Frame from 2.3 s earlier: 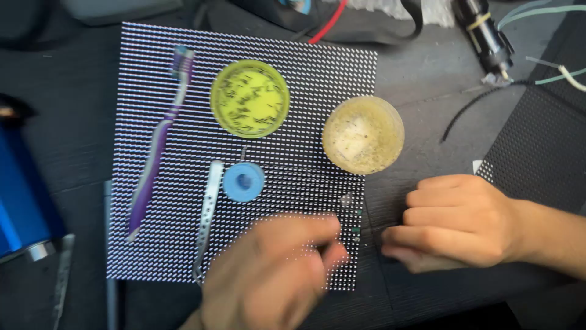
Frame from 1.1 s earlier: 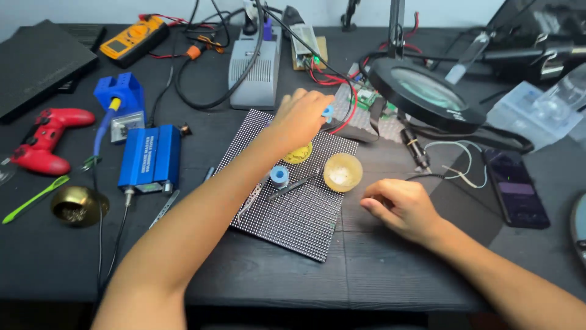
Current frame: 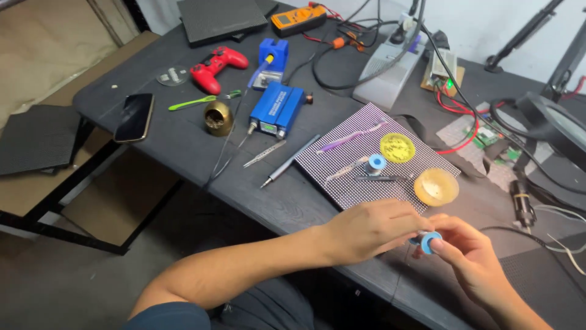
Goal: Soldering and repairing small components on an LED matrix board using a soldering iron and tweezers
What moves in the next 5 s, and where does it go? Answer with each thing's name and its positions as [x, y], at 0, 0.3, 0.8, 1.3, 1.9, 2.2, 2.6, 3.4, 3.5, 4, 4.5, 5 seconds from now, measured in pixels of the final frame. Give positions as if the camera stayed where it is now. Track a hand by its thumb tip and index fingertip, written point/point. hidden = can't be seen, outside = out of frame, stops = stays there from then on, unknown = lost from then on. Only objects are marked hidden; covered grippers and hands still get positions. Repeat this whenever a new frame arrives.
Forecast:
nearly empty blue spool: [428, 242] [446, 225] [448, 124] [446, 121] [440, 120] stops
blue spool of solder wire: [375, 165] [375, 165] [375, 165] [375, 165] [421, 191] [446, 227] [438, 239] [437, 244] [438, 241] [442, 229] [447, 231] [437, 242]
blue and yellow soldering iron: [267, 62] [267, 62] [267, 62] [267, 62] [267, 62] [267, 62] [267, 62] [267, 62] [267, 62] [258, 59] [354, 211] [347, 219]
left hand: [413, 238]/[430, 228] [416, 233]/[427, 205] [453, 133]/[462, 119] [436, 141]/[443, 129] [417, 194]/[447, 183] [449, 239]/[484, 205] [440, 227]/[450, 220] [267, 51]/[279, 38] [242, 64]/[266, 48] [266, 58]/[270, 54] [365, 194]/[361, 187] [354, 193]/[352, 192]
right hand: [433, 244]/[422, 233] [452, 225]/[448, 216] [478, 215]/[475, 211] [451, 227]/[448, 230] [442, 228]/[441, 206] [453, 232]/[447, 206] [430, 249]/[429, 225] [418, 260]/[439, 238] [422, 256]/[440, 233] [432, 239]/[439, 217] [433, 229]/[449, 214] [424, 239]/[440, 219]

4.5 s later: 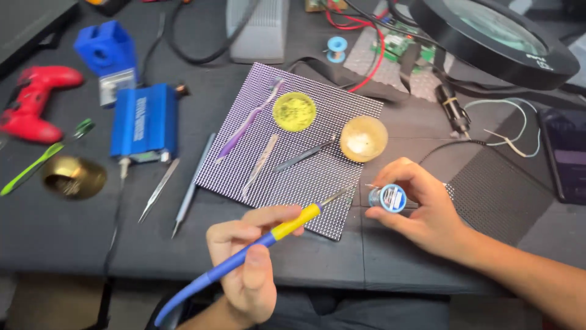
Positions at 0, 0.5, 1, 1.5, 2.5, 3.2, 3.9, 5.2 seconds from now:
blue spool of solder wire: [388, 198] [382, 206] [379, 206] [379, 206] [378, 205] [379, 206] [375, 211] hidden
blue and yellow soldering iron: [277, 234] [282, 223] [292, 226] [294, 225] [293, 227] [293, 227] [287, 223] outside
left hand: [258, 251]/[253, 238] [260, 224]/[260, 220] [277, 231]/[270, 224] [281, 234]/[272, 221] [283, 235]/[272, 222] [283, 236]/[272, 223] [265, 227]/[266, 222] outside
right hand: [371, 212]/[381, 188] [365, 229]/[375, 193] [361, 225]/[373, 191] [361, 225]/[373, 191] [360, 223]/[373, 191] [359, 224]/[373, 192] [354, 232]/[369, 194] outside

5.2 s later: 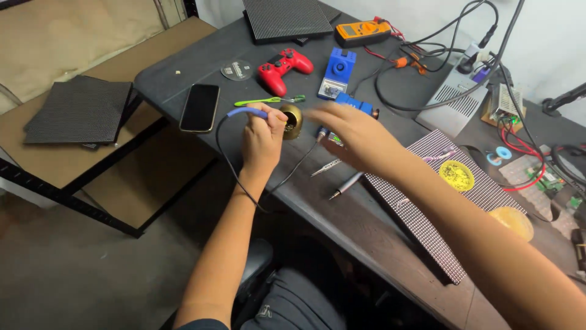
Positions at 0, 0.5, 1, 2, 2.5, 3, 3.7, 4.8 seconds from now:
blue and yellow soldering iron: [270, 116] [266, 120] [270, 116] [261, 125] [274, 114] stops
right hand: [321, 141]/[303, 115] [295, 125]/[277, 110] [296, 125]/[277, 108] [309, 119]/[293, 95] [352, 156]/[340, 149] [347, 152]/[344, 145] stops

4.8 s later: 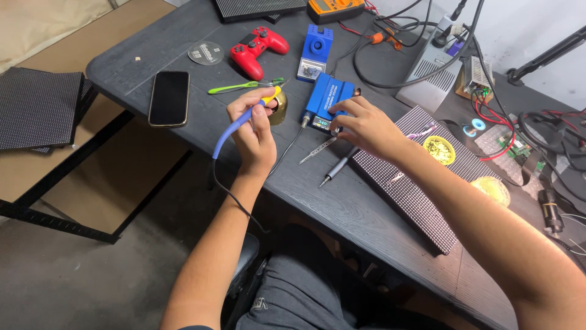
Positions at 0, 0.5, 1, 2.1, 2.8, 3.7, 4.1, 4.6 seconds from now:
blue spool of solder wire: hidden hidden hidden [530, 231] [507, 241] [492, 250] stops
blue and yellow soldering iron: [265, 101] [265, 101] [248, 108] [435, 200] [466, 216] [457, 218] stops
left hand: [258, 106]/[259, 100] [258, 105]/[259, 100] [238, 99]/[246, 103] [424, 216]/[418, 205] [460, 218]/[457, 212] [451, 210]/[446, 211] stops
right hand: [337, 137]/[336, 130] [338, 136]/[337, 129] [302, 112]/[293, 98] [526, 210]/[528, 203] [506, 243]/[501, 228] [496, 251]/[492, 236] stops

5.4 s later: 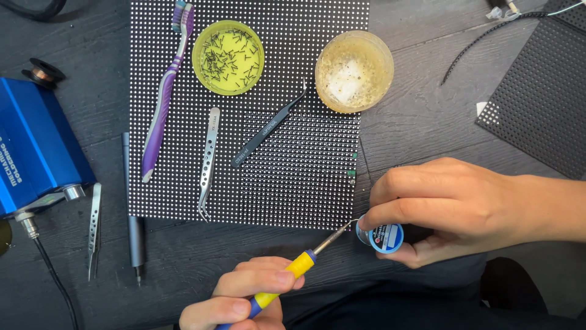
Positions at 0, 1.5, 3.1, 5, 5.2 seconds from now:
blue spool of solder wire: [382, 236] [385, 235] [400, 159] stops
blue and yellow soldering iron: [272, 292] [273, 293] [330, 308] [338, 293] [335, 292]
left hand: [231, 329]/[238, 308] [241, 325]/[240, 308] [328, 311]/[334, 311] [346, 303]/[335, 303] [344, 302]/[329, 305]
right hand: [382, 248]/[365, 222] [385, 247]/[368, 221] [376, 234]/[370, 226] [359, 231]/[345, 225] [359, 231]/[344, 225]

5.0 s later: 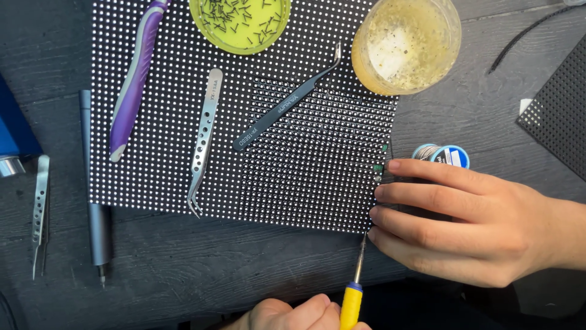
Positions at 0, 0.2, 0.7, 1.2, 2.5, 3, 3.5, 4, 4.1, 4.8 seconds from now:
blue and yellow soldering iron: [351, 310] [350, 311] [351, 312] [350, 312] [352, 310] [351, 311] [350, 311] [346, 314] [344, 315] outside
left hand: [362, 324]/[347, 321] [364, 325]/[341, 325] [358, 321]/[343, 329] [363, 322]/[341, 326] [360, 321]/[350, 324] [356, 319]/[343, 329] [361, 322]/[353, 319] [352, 319]/[329, 328] [350, 324]/[338, 328] outside
right hand: [403, 251]/[377, 237] [403, 251]/[376, 238] [402, 250]/[377, 238] [405, 252]/[377, 239] [405, 249]/[378, 237] [406, 249]/[378, 237] [402, 248]/[379, 236] [401, 248]/[379, 237] [399, 247]/[380, 238] outside

